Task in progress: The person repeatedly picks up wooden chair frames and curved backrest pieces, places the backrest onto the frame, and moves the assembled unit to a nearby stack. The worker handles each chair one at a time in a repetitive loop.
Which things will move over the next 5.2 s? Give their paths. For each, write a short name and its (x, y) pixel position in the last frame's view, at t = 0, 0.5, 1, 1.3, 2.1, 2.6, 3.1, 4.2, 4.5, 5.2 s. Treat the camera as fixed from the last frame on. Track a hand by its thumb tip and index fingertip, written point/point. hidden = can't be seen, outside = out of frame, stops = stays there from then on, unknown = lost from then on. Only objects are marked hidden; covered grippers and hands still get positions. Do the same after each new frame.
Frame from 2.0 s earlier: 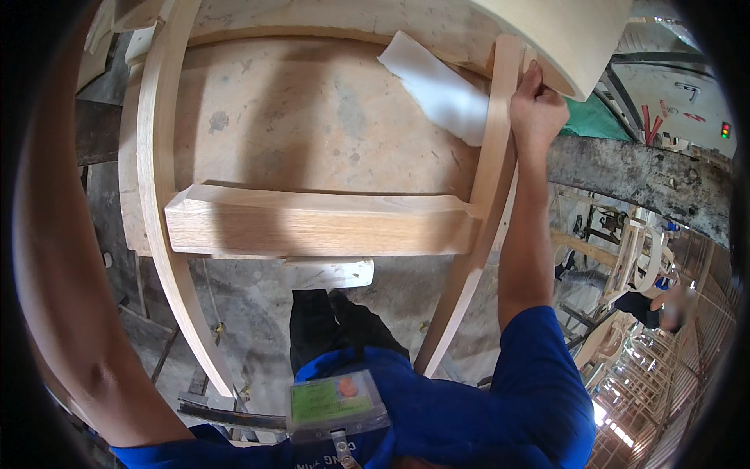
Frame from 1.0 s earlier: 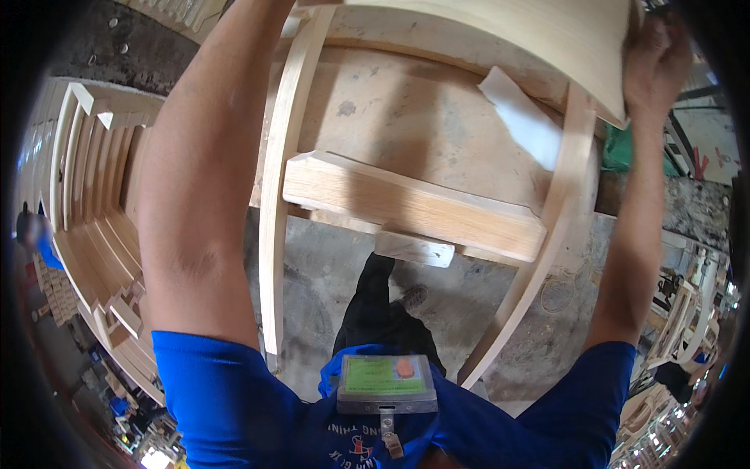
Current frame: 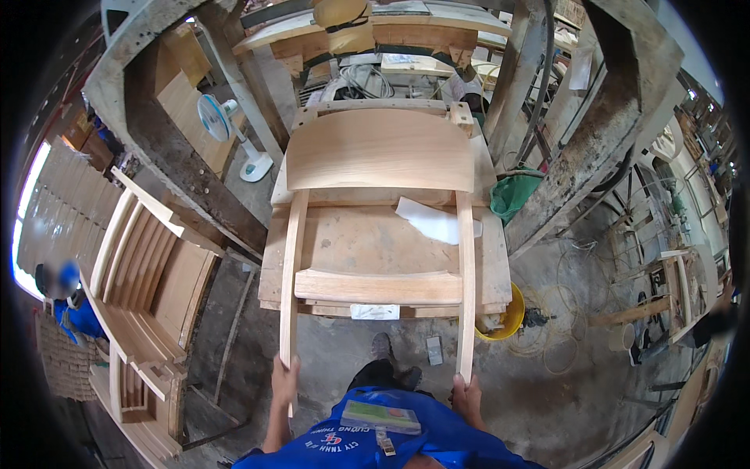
wooden chair frame: (377, 287) (385, 225) (374, 194) (374, 178) (375, 177) stops
curved wooden backrest: (381, 150) (377, 100) (360, 81) (362, 75) (369, 83) (371, 86) (369, 92) (370, 94) (371, 93) (378, 93)
left hand: (296, 356)/(286, 349) (299, 310)/(293, 303) (289, 270)/(286, 259) (288, 265)/(297, 266) (284, 264)/(294, 270) (284, 263)/(294, 270) (284, 263)/(294, 268) (286, 262)/(295, 271) stops
right hand: (456, 374)/(460, 376) (480, 304)/(480, 309) (467, 269)/(467, 275) (465, 247)/(465, 253) (462, 243)/(465, 249) (462, 243)/(468, 250) (463, 243)/(468, 250) (462, 247)/(469, 252) (466, 250)/(473, 254) (467, 261)/(470, 266)

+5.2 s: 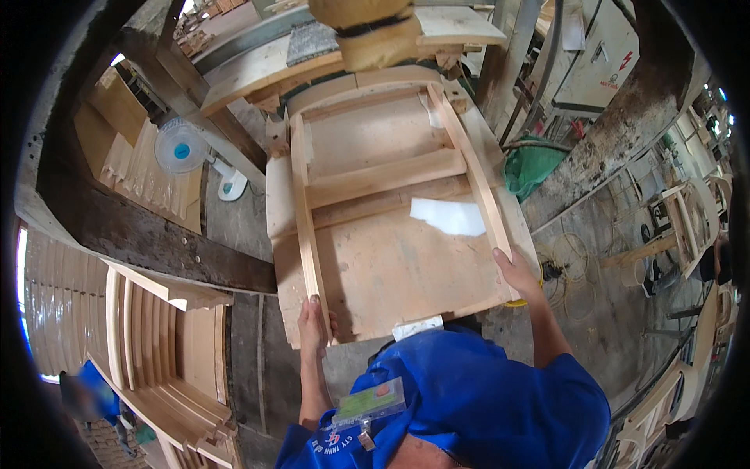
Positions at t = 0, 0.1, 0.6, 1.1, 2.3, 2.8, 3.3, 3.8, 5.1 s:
wooden chair frame: (384, 177) (384, 179) (389, 179) (394, 177) (391, 177) (390, 176) (387, 179) (389, 176) (407, 215)
curved wooden backrest: (363, 84) (360, 82) (369, 80) (372, 84) (344, 95) (349, 89) (365, 84) (374, 79) (399, 86)
left hand: (314, 298)/(324, 302) (311, 298)/(322, 303) (310, 298)/(322, 304) (305, 296)/(321, 305) (305, 307)/(323, 316) (304, 310)/(321, 317) (307, 309)/(325, 316) (306, 308)/(322, 312) (327, 208)/(344, 209)
right hand: (495, 251)/(496, 253) (494, 256)/(493, 258) (497, 258)/(493, 260) (493, 257)/(486, 261) (502, 255)/(495, 269) (503, 254)/(496, 269) (504, 256)/(496, 270) (503, 256)/(493, 270) (489, 333)/(483, 330)

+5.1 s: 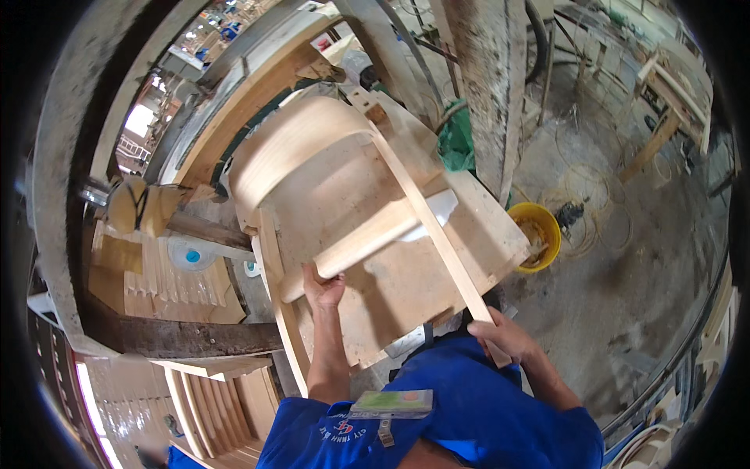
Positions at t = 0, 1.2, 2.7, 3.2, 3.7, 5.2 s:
wooden chair frame: (357, 244) (399, 346) hidden hidden hidden hidden
curved wooden backrest: (293, 141) (262, 287) hidden hidden hidden hidden
left hand: (300, 263)/(317, 256) (377, 345)/(370, 326) unknown
right hand: (471, 329)/(472, 324) (551, 371)/(551, 350) unknown

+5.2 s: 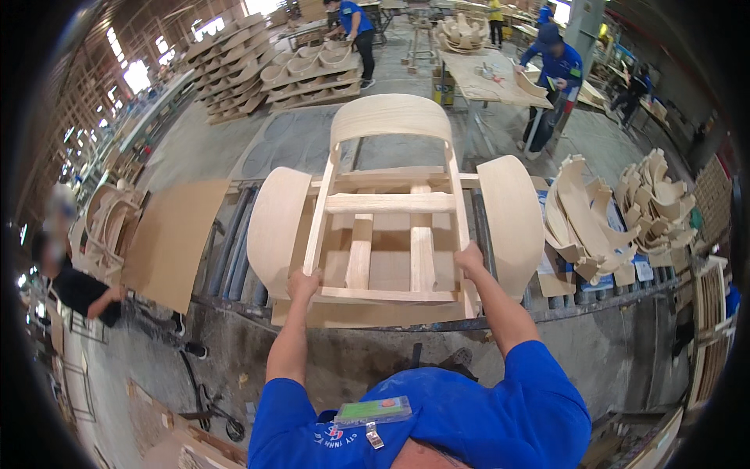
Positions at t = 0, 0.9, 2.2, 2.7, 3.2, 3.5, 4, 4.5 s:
wooden chair frame: (390, 203) (616, 300) stops
curved wooden backrest: (390, 117) (621, 254) stops
wooden chair frame: hidden (724, 292) (724, 292) (727, 291) (726, 291) (730, 284) (699, 374) hidden
left hand: (320, 272)/(308, 271) (468, 344)/(464, 341) (663, 322)/(659, 324) (702, 263)/(701, 260) (706, 267)/(704, 266) (701, 273)/(698, 272) (693, 324)/(692, 322) (679, 402)/(678, 399)
right hand: (456, 254)/(461, 247) (525, 377)/(524, 368) (662, 371)/(660, 372) (713, 328)/(709, 332) (710, 330)/(709, 332) (713, 338)/(714, 343) (664, 406)/(657, 416) (629, 446)/(624, 450)

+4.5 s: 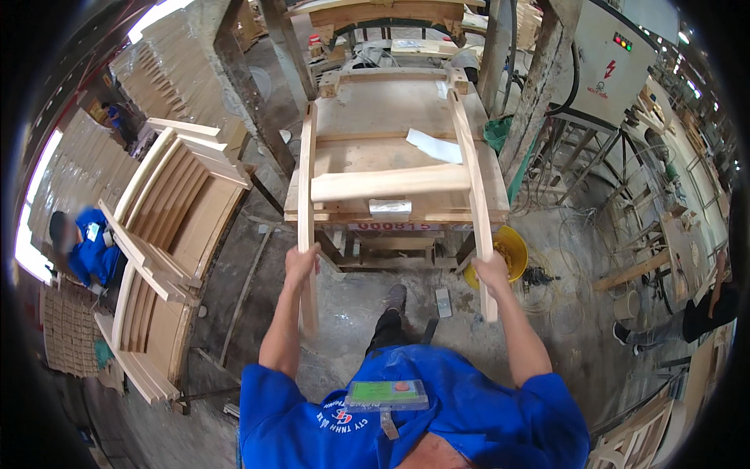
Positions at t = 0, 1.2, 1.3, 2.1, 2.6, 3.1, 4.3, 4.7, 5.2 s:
curved wooden backrest: hidden outside outside outside (600, 335) (471, 91) (422, 99) (453, 99) (455, 101)
left hand: (322, 249)/(318, 256) (528, 243)/(530, 234) (543, 293)/(548, 284) outside (628, 215)/(625, 213) (359, 96)/(366, 71) (323, 104)/(318, 93) (320, 110)/(313, 99) (317, 110)/(309, 101)
right hand: (476, 263)/(481, 262) outside outside unknown

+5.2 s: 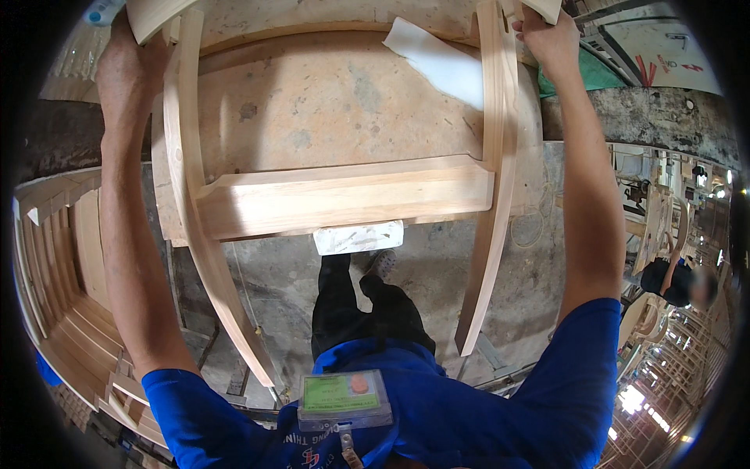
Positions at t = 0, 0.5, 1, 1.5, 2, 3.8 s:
curved wooden backrest: (533, 7) (531, 5) outside outside outside outside
left hand: (151, 22)/(135, 10) (142, 19)/(130, 8) (148, 3)/(135, 4) (148, 4)/(142, 2) outside (152, 8)/outside
right hand: (529, 1)/outside (516, 25)/(530, 21) outside/(539, 8) (531, 30)/(536, 32) (535, 18)/(541, 31) (533, 31)/(535, 39)

